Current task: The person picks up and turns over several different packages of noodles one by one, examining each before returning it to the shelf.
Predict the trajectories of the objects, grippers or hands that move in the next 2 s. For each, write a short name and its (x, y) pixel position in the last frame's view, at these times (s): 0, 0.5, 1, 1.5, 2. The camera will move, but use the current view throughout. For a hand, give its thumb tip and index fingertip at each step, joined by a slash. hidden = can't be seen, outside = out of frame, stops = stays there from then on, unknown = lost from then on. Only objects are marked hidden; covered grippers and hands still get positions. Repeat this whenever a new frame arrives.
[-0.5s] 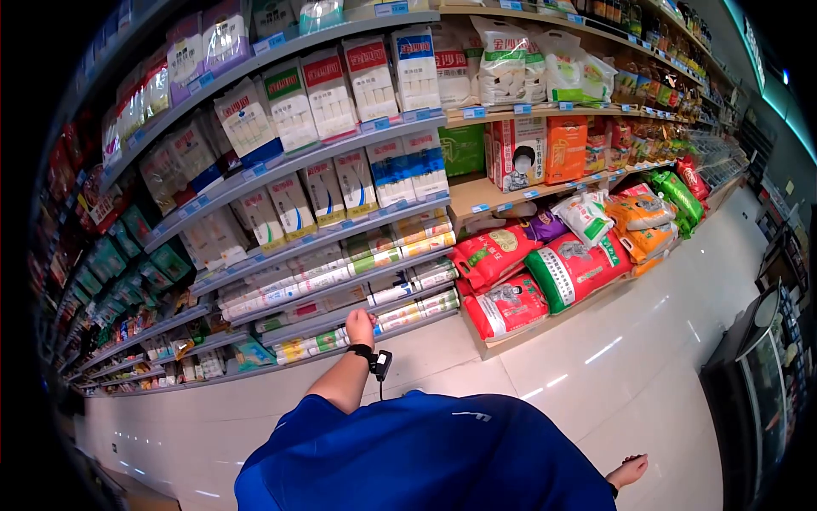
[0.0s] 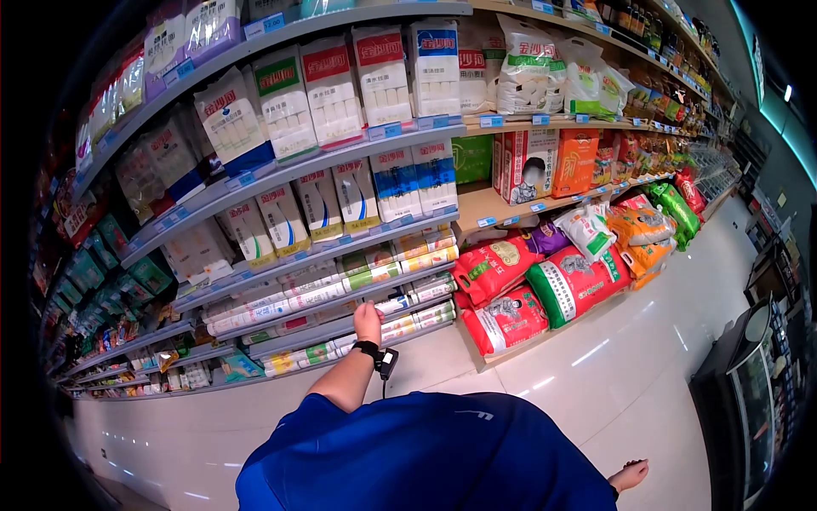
left hand: (370, 298)/(377, 308) (365, 246)/(372, 254) (388, 228)/(392, 232) (389, 220)/(390, 225) (396, 220)/(397, 227)
right hand: (648, 456)/(639, 458) (629, 430)/(619, 433) (647, 448)/(638, 449) (662, 460)/(652, 456) (677, 455)/(671, 450)

